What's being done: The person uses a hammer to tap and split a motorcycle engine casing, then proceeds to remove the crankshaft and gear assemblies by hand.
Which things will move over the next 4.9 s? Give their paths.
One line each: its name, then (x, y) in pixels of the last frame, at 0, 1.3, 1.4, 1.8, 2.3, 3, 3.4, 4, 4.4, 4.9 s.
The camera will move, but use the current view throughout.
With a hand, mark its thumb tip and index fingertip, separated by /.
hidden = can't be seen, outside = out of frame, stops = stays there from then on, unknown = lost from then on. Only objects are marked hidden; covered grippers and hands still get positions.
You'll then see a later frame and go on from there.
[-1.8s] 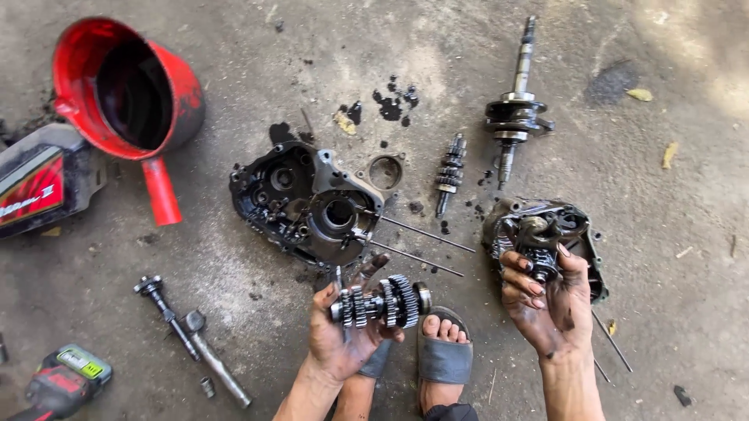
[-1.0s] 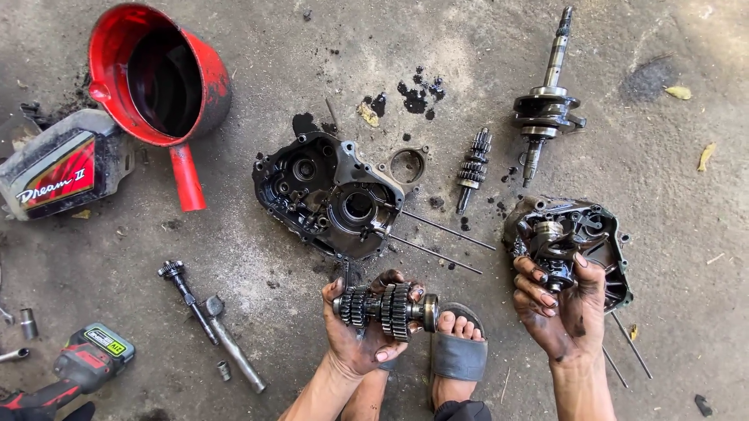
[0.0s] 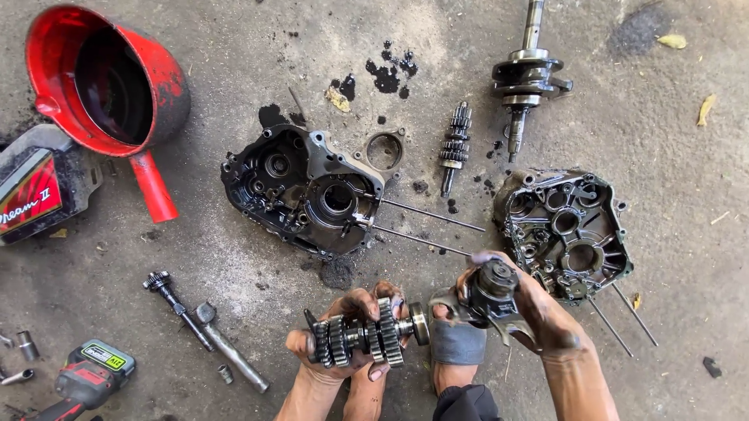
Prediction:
transmission shaft with large gears: (362, 337) (370, 323) (369, 320) (374, 323) (373, 318) (334, 316) (367, 306) (354, 302) (344, 304) (355, 278)
gear shift drum with forks: (489, 298) (458, 329) (456, 326) (465, 319) (466, 320) (514, 302) (524, 225) (519, 197) (476, 288) (491, 292)
small ball bearing: (419, 324) (429, 318) (428, 315) (435, 310) (436, 307) (512, 280) (510, 210) (495, 181) (498, 151) (498, 151)
left hand: (307, 345)/(372, 315) (322, 316)/(379, 305) (321, 311)/(378, 303) (328, 315)/(382, 297) (329, 307)/(381, 292) (300, 314)/(344, 287) (345, 304)/(373, 276) (312, 283)/(354, 273) (304, 285)/(349, 272) (323, 268)/(359, 246)
right hand: (549, 313)/(476, 264) (423, 351)/(422, 295) (421, 351)/(421, 292) (429, 341)/(427, 285) (430, 341)/(429, 285) (525, 300)/(489, 254) (498, 213)/(507, 211) (493, 187)/(506, 181) (440, 283)/(451, 268) (455, 276)/(462, 271)

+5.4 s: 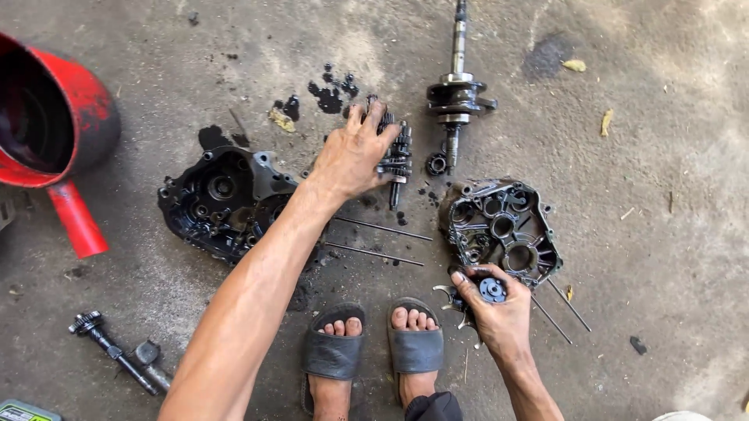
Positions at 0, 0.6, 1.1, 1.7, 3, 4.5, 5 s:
transmission shaft with large gears: (372, 131) (377, 151) stops
gear shift drum with forks: (483, 292) (474, 196) (435, 349) (399, 408) outside (435, 411) (426, 417)
left hand: (391, 181)/(393, 127) (397, 228)/(372, 183) (422, 381)/(403, 328) (403, 419)/(397, 397) outside/(402, 418) outside/(401, 396) outside
right hand: (455, 274)/(463, 274) (447, 190)/(460, 170) (459, 309)/(434, 317) (412, 357)/(397, 354) (427, 375)/(406, 372) (477, 411)/(453, 368) (457, 387)/(423, 354)

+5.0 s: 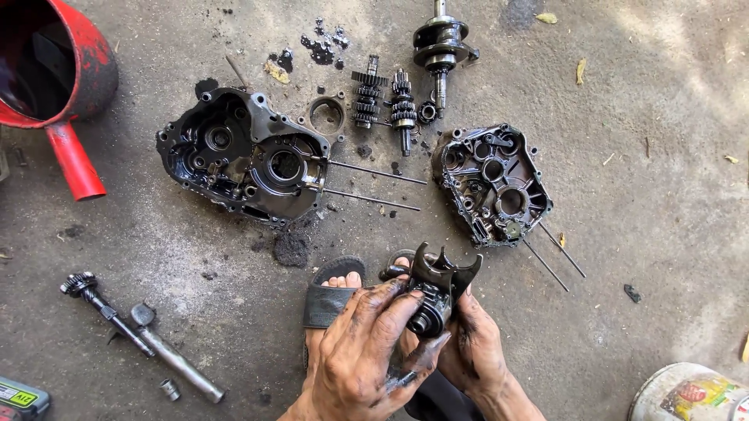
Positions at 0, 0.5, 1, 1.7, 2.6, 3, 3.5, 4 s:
gear shift drum with forks: (433, 298) (422, 284) (414, 312) (418, 306) (395, 265) (374, 240) (338, 202) (338, 198)
left hand: (441, 336)/(418, 293) (401, 317)/(369, 251) (379, 321)/(377, 254) (382, 309)/(404, 267) (379, 282)/(373, 244) (359, 248)/(348, 220) (326, 209)/(318, 190) (320, 207)/(316, 184)
right hand: (461, 285)/(425, 264) (446, 313)/(456, 254) (424, 355)/(484, 299) (419, 347)/(487, 290) (438, 280)/(437, 268) (411, 254)/(402, 234) (417, 165)/(420, 153) (431, 137)/(439, 123)

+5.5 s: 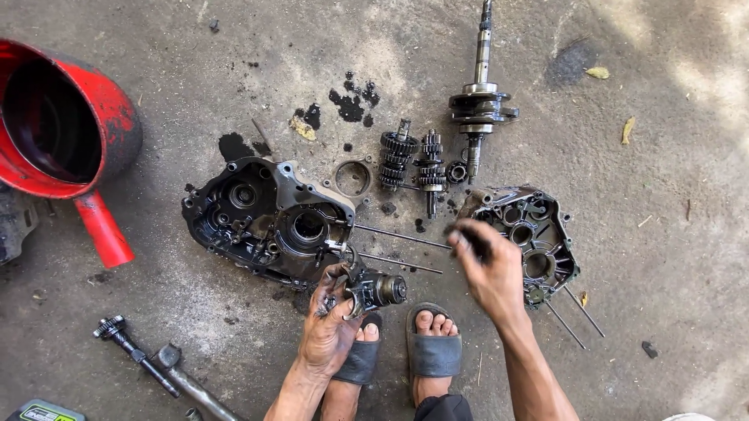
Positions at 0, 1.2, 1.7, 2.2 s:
right hand: (452, 241)/(451, 226) (417, 286)/(409, 265) (456, 236)/(457, 230) (438, 273)/(438, 259)

